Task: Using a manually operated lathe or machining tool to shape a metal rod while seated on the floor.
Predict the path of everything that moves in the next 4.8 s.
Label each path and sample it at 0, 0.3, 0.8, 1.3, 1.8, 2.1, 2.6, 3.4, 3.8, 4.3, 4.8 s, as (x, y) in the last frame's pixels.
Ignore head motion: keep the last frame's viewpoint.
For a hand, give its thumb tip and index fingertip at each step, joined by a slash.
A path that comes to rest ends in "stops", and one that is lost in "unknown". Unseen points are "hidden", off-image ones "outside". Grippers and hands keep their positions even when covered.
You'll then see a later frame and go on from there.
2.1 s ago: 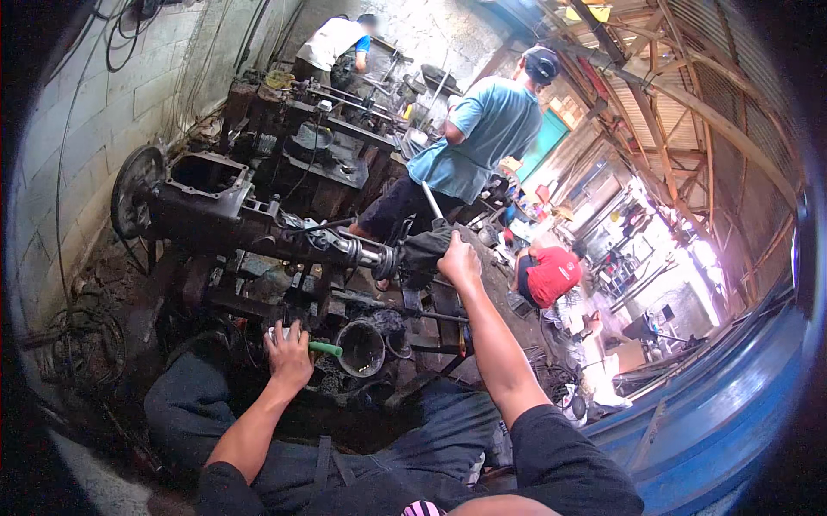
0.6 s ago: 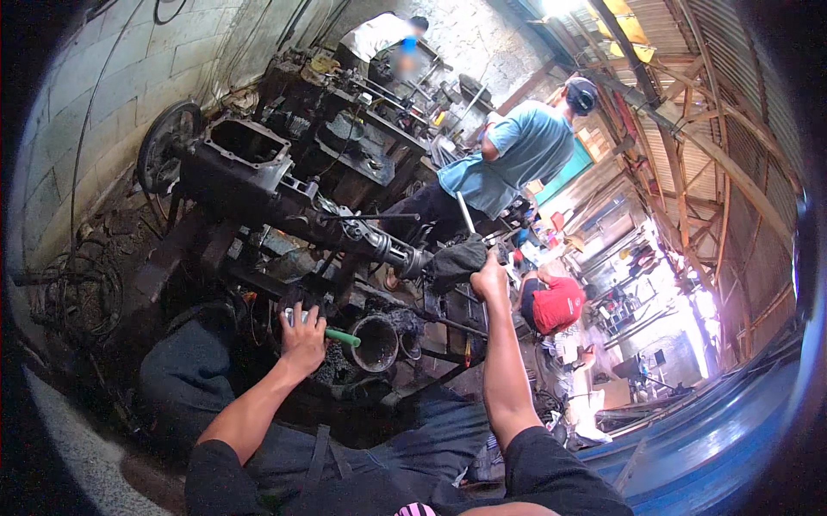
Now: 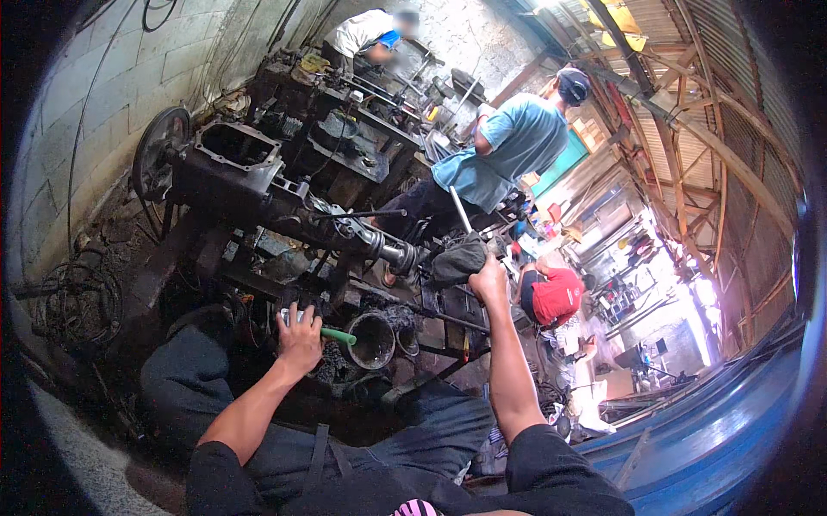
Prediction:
right hand: (479, 276)/(489, 257) (477, 277)/(488, 260) (478, 276)/(489, 259) (480, 281)/(487, 265) (479, 279)/(489, 262) (479, 277)/(489, 260) (483, 272)/(490, 258) (479, 273)/(486, 260) (481, 270)/(488, 256) (471, 263)/(480, 249) (487, 292)/(497, 279)

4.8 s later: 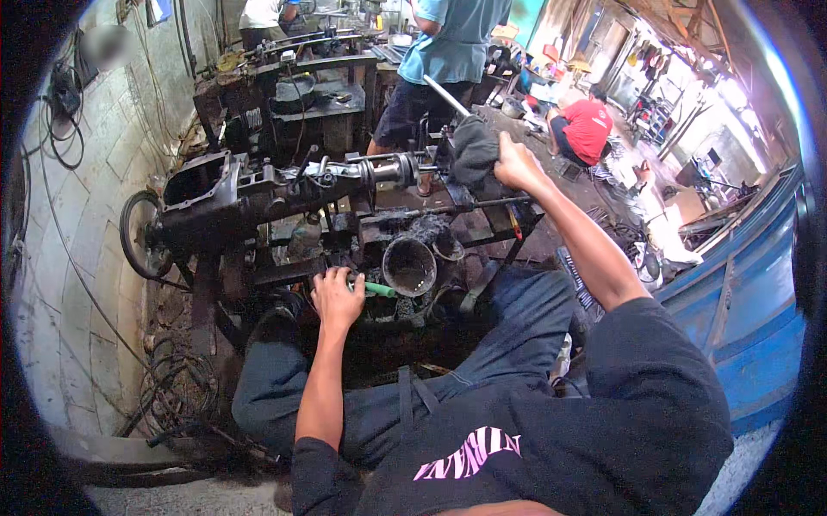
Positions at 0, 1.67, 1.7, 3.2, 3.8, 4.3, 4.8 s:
dark grey rag: (474, 150) (349, 256) (344, 250) (352, 247) stops
long steel T-bar vise handle: (463, 111) (463, 111) (463, 111) (481, 122) (493, 119) (489, 123) (485, 133)
green lever handle: (377, 289) (383, 294) (383, 294) (376, 311) stops
left hand: (361, 278)/(347, 272) (369, 285)/(332, 269) (368, 288)/(329, 271) (361, 303)/(340, 260) (365, 303)/(340, 262) (354, 297)/(332, 266) (385, 204)/(379, 167)
right hand: (503, 162)/(507, 143) (364, 267)/(354, 254) (361, 263)/(355, 249) (522, 177)/(513, 143) (533, 160)/(531, 151) (526, 177)/(523, 167) (533, 187)/(530, 170)

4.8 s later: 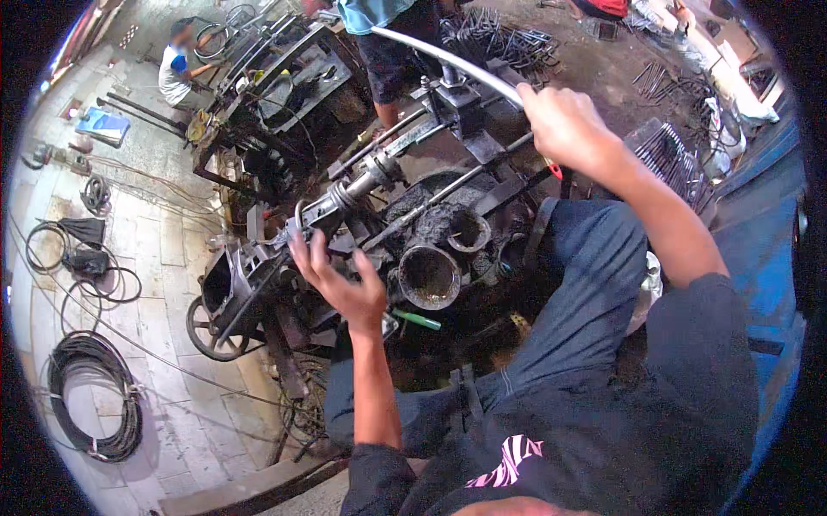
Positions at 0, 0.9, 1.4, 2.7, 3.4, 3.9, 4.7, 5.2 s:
long steel T-bar vise handle: (455, 61) (460, 76) (460, 59) (434, 64) (431, 77) (435, 86) (456, 58) (456, 51)
left hand: (355, 251)/(319, 230) (399, 37)/(394, 39) (368, 64)/(362, 62) (380, 99)/(348, 140) (428, 120)/(434, 159) (446, 113)/(459, 152) (506, 89)/(536, 114) (537, 63)/(565, 82)
right hand: (538, 122)/(526, 98) (540, 131)/(531, 107) (566, 70)/(555, 55) (487, 29)/(485, 21) (426, 17)/(433, 17) (416, 14)/(417, 10) (530, 17)/(522, 6) outside

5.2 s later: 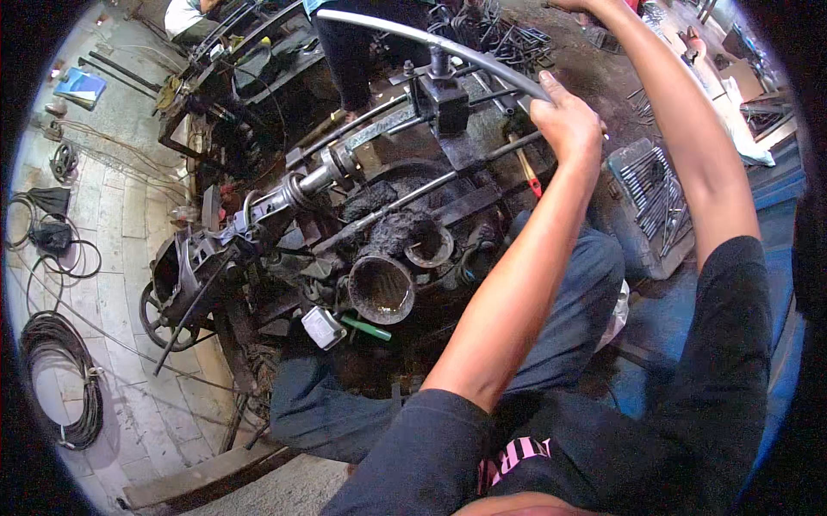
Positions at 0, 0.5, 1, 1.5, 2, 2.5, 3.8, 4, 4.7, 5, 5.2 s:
long steel T-bar vise handle: (441, 43) (436, 49) (435, 45) (438, 42) (418, 48) (446, 48) (452, 41) (424, 43) stops
thin metal rod: (426, 119) (426, 119) (426, 119) (426, 119) (456, 107) (481, 100) (656, 66) (671, 103) (631, 39) (582, 54) (626, 69)
left hand: (534, 69)/(563, 95) (420, 71)/(427, 70) (346, 46)/(340, 12) (374, 81)/(337, 89) (579, 318)/(563, 292) (433, 178)/(446, 139) (395, 85)/(401, 24) (332, 56)/(320, 21) (331, 106)/(322, 104) (342, 102)/(333, 102) (329, 100)/(321, 98)
right hand: outside (536, 27)/(535, 21) (550, 111)/(551, 88) (550, 47)/(545, 28) (495, 109)/(467, 86) (483, 100)/(476, 98) (630, 35)/(624, 36) (621, 86)/(614, 94) (566, 78)/(561, 100) (582, 82)/(576, 88) (565, 89)/(560, 101)

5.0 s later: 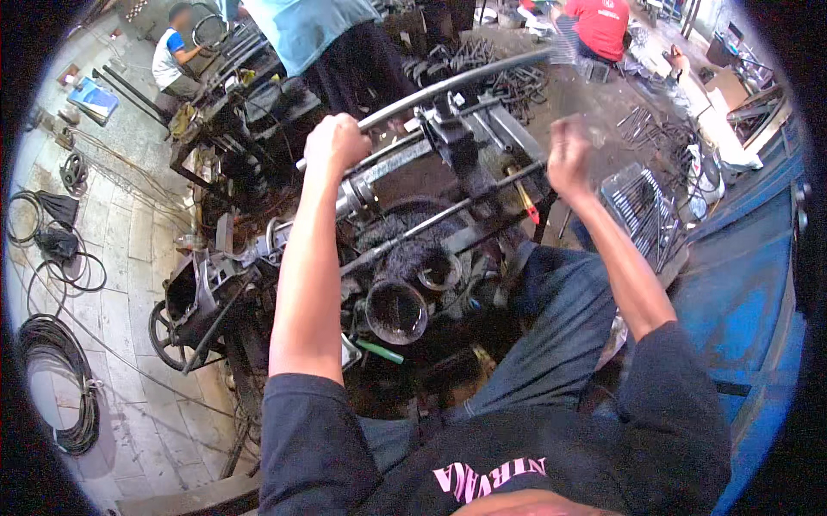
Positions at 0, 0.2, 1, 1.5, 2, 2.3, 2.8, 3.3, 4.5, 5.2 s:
thin metal rod: (566, 103) (597, 109) (587, 155) (527, 124) (510, 128) (509, 135) (509, 130) (486, 129) (475, 141) (471, 144)
left hand: (363, 140)/(354, 140) (352, 137)/(343, 135) (359, 137)/(342, 138) (369, 135)/(351, 132) (367, 136)/(354, 130) (374, 139)/(352, 135) (371, 139)/(353, 136) (364, 142)/(353, 136) (385, 130)/(353, 134) (365, 141)/(345, 143)
right hand: (572, 118)/(566, 125) (557, 126)/(553, 137) (582, 144)/(571, 144) (518, 114)/(509, 121) (505, 119)/(503, 122) (511, 122)/(505, 126) (505, 118)/(500, 122) (481, 126)/(475, 133) (483, 142)/(468, 133) (474, 80)/(476, 69)

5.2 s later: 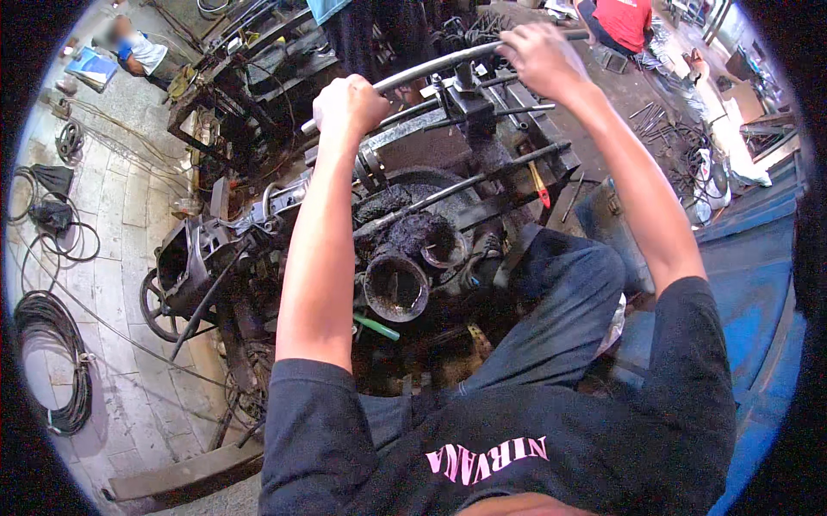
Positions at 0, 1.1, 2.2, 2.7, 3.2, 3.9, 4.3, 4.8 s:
long steel T-bar vise handle: (459, 57) (464, 53) (482, 71) (451, 64) (476, 58) (473, 69) (471, 70) (455, 65)
thin metal rod: (498, 114) (498, 114) (485, 114) (456, 122) (470, 119) (454, 125) (452, 126) (484, 113)
left hand: (380, 102)/(358, 102) (334, 128)/(347, 120) (429, 143)/(428, 134) (424, 137)/(426, 129) (426, 136)/(424, 126) (430, 142)/(424, 132) (433, 142)/(424, 135) (442, 129)/(431, 135)
right hand: (503, 49)/(506, 39) (509, 86)/(531, 92) (505, 76)/(472, 50) (472, 63)/(467, 60) (495, 38)/(465, 23) (485, 107)/(475, 86) (473, 95)/(467, 84) (527, 137)/(538, 147)

